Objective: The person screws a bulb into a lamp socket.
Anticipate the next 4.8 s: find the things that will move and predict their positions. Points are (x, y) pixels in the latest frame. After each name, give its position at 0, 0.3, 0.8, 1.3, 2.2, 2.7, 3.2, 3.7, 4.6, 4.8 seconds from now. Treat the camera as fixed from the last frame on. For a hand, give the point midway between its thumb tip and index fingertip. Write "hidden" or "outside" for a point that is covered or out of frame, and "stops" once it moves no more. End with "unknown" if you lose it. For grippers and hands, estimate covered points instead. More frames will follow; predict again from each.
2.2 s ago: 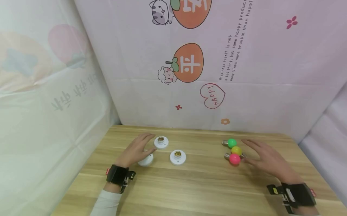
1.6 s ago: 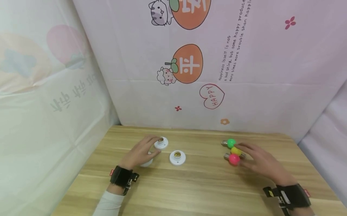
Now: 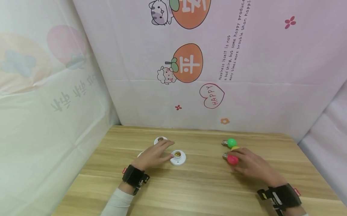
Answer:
pink light bulb: (232, 160) (230, 160) (231, 161) (231, 162) (228, 161) (226, 159) (225, 159) (223, 158) stops
left hand: (177, 150) (180, 151) (183, 155) (184, 157) (184, 160) (184, 160) (185, 160) stops
right hand: (233, 162) (234, 163) (234, 162) (233, 162) (229, 162) (227, 161) (226, 160) (225, 159) stops

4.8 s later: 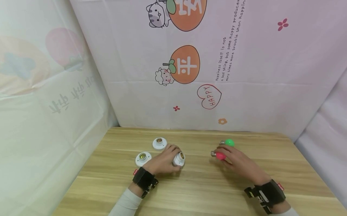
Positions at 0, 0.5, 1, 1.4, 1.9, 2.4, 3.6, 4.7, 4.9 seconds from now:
pink light bulb: (220, 156) (219, 154) (218, 153) (217, 153) (215, 152) (214, 153) (210, 152) (207, 150) (207, 150)
white lamp socket: (179, 159) (178, 158) (178, 157) (178, 157) (178, 156) (178, 156) (183, 155) (186, 154) (186, 153)
left hand: (185, 160) (184, 159) (184, 159) (184, 159) (184, 158) (184, 157) (189, 157) (193, 156) (193, 156)
right hand: (221, 157) (220, 155) (219, 155) (218, 154) (217, 154) (215, 154) (211, 153) stops

